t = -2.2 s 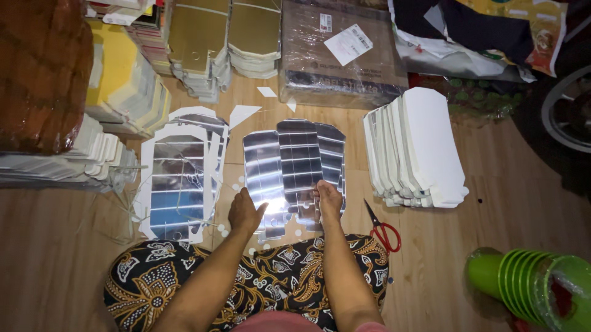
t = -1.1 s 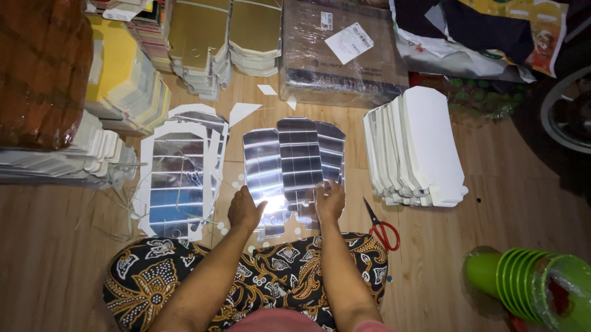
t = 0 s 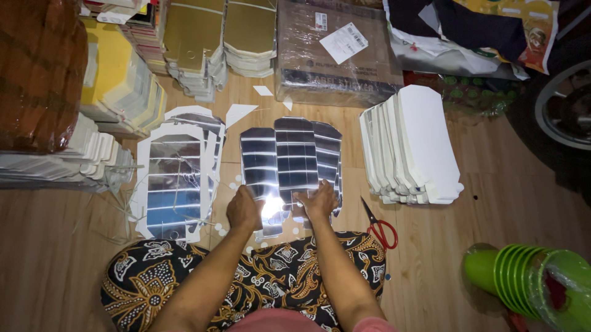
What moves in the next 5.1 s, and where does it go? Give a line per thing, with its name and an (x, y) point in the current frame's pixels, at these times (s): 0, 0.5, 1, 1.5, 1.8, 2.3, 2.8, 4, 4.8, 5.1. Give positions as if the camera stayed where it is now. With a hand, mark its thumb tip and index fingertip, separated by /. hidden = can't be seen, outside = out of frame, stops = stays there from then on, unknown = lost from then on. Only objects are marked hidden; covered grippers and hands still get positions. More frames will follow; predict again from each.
silver foil cardboard sheet: (296, 163) (313, 150) (325, 162) (326, 164) (326, 164) hidden hidden hidden hidden hidden
silver foil cardboard sheet: (260, 174) (260, 174) (265, 174) (278, 172) (301, 168) (330, 169) (317, 174) hidden hidden hidden
silver foil cardboard sheet: hidden hidden hidden hidden (272, 168) (281, 173) (288, 173) (314, 174) stops
left hand: (263, 202)/(246, 192) (260, 199)/(241, 186) (253, 197)/(241, 188) (259, 189)/(261, 187) (266, 192)/(263, 186) (278, 193)/(262, 190) (278, 185)/(265, 185) (269, 204)/(238, 188) (261, 199)/(244, 185) (261, 197)/(246, 189)
right hand: (294, 196)/(324, 181) (327, 181)/(329, 181) (337, 187)/(340, 190) (302, 192)/(304, 184) (321, 188)/(320, 184) (349, 184)/(349, 181) (326, 190)/(329, 183) (313, 189)/(338, 180) (278, 203)/(293, 184) (282, 197)/(286, 185)

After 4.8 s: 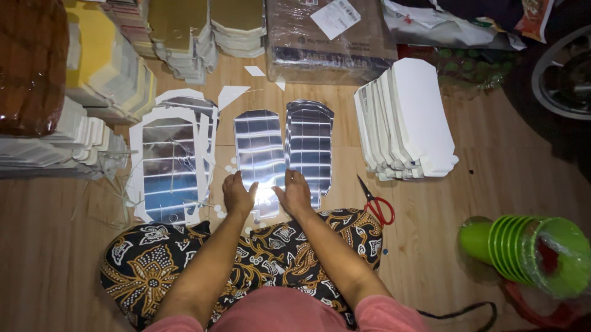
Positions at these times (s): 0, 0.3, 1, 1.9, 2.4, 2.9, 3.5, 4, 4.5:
stack of silver foil cardboard sheets: (309, 150) (309, 150) (309, 150) (309, 150) (309, 150) (311, 146) (316, 139) (316, 136) (338, 115)
silver foil cardboard sheet: (260, 159) (258, 162) (252, 179) (267, 172) (309, 160) (308, 152) (312, 148) (313, 144) hidden
left hand: (256, 185)/(239, 172) (256, 183)/(241, 175) (260, 179)/(257, 171) (275, 184)/(272, 178) (280, 200)/(271, 176) (280, 201)/(273, 177) (281, 201)/(273, 176) (281, 201)/(274, 175) (287, 176)/(268, 161)
right hand: (274, 188)/(288, 169) (277, 182)/(281, 170) (263, 190)/(262, 183) (292, 179)/(297, 168) (313, 174)/(332, 175) (307, 174)/(325, 163) (307, 163)/(328, 157) (311, 160)/(314, 160) (324, 158)/(331, 146)

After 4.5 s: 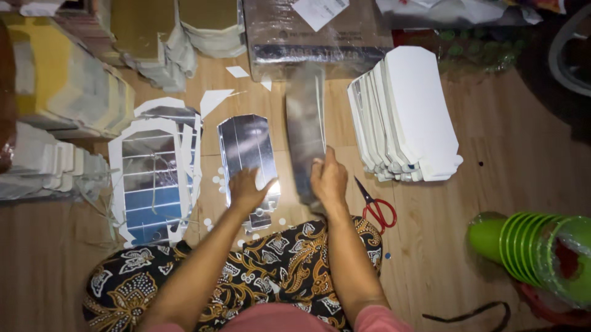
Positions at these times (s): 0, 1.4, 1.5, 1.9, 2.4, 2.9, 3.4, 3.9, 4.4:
stack of silver foil cardboard sheets: (307, 136) (297, 144) (301, 147) (302, 154) (300, 141) (261, 156) (245, 184) stops
left hand: (278, 182)/(258, 166) (290, 112)/(279, 92) (292, 114)/(279, 94) (293, 117)/(277, 97) (295, 120)/(281, 98) (283, 170)/(255, 144) (262, 191)/(252, 171) (260, 204)/(249, 174) (258, 205)/(250, 175)
right hand: (316, 162)/(324, 149) (311, 190)/(314, 182) (310, 192)/(324, 181) (319, 198)/(336, 199) (312, 177)/(318, 168) (283, 190)/(286, 179) (262, 204)/(260, 189) (261, 189)/(258, 187) (262, 188)/(260, 179)

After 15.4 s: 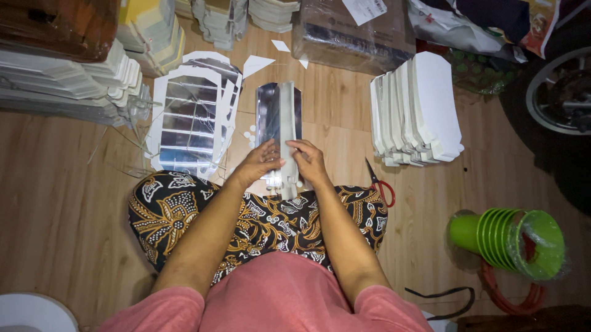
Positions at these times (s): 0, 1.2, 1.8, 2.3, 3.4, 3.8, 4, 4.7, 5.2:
stack of silver foil cardboard sheets: (288, 139) (322, 133) (332, 128) stops
silver foil cardboard sheet: (267, 129) (267, 129) (267, 129) (270, 130) (301, 129) (327, 137) stops
silver foil cardboard sheet: hidden hidden hidden hidden (273, 118) (273, 118) (285, 118) (273, 124) (276, 126)
left hand: (283, 163)/(273, 140) (276, 156)/(259, 141) (279, 165)/(251, 142) (280, 162)/(252, 143) (276, 147)/(273, 143) (263, 154)/(247, 140) (265, 149)/(261, 146) (262, 151)/(240, 139) (261, 154)/(247, 145)
right hand: (292, 153)/(287, 142) (338, 147)/(343, 133) (305, 144)/(318, 137) (288, 151)/(295, 141) (312, 145)/(316, 139) (331, 151)/(349, 142) (307, 151)/(325, 140) (329, 158)/(349, 150) (310, 161)/(325, 147)

